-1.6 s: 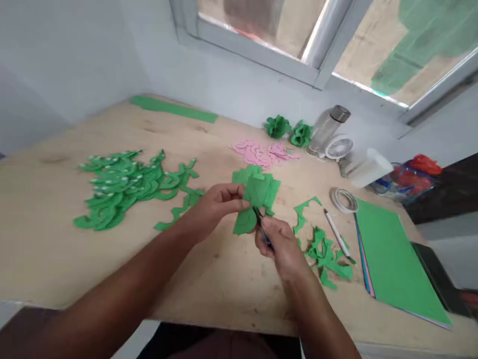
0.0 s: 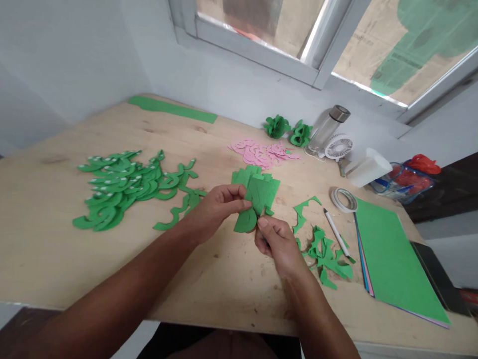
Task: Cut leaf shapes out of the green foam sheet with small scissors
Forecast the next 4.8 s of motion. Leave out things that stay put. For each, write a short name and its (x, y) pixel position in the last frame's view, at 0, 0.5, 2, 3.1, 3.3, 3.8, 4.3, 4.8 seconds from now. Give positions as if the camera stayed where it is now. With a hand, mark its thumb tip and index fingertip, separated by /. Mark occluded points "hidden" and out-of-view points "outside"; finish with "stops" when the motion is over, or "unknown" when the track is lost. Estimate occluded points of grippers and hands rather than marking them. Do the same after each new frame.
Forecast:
right hand: (258, 216)/(262, 245) (255, 217)/(250, 240) stops

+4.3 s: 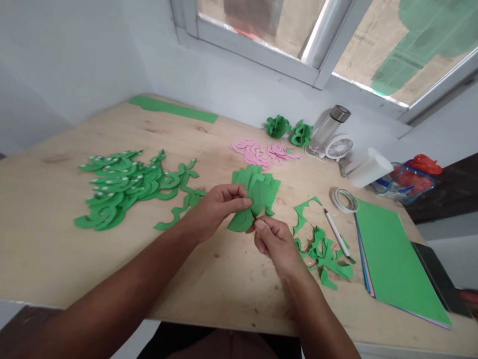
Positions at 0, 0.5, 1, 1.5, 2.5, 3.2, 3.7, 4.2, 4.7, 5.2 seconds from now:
small dark-handled scissors: (257, 222) (258, 222) (260, 222) (261, 222) (264, 222) (265, 224) (265, 224) (266, 228) (267, 220) (268, 219)
left hand: (259, 204)/(245, 204) (260, 203)/(246, 203) (261, 202)/(246, 203) (259, 203)/(247, 204) (258, 204)/(246, 204) (259, 205)/(247, 206) (259, 205)/(249, 206) (261, 205)/(251, 208) (262, 208)/(256, 213) (265, 208)/(256, 215)
right hand: (255, 217)/(249, 240) (257, 216)/(251, 239) (258, 215)/(262, 243) (259, 215)/(261, 243) (261, 216)/(263, 245) (264, 214)/(264, 241) (264, 213)/(264, 241) (264, 214)/(264, 239) (264, 212)/(264, 238) (266, 212)/(261, 235)

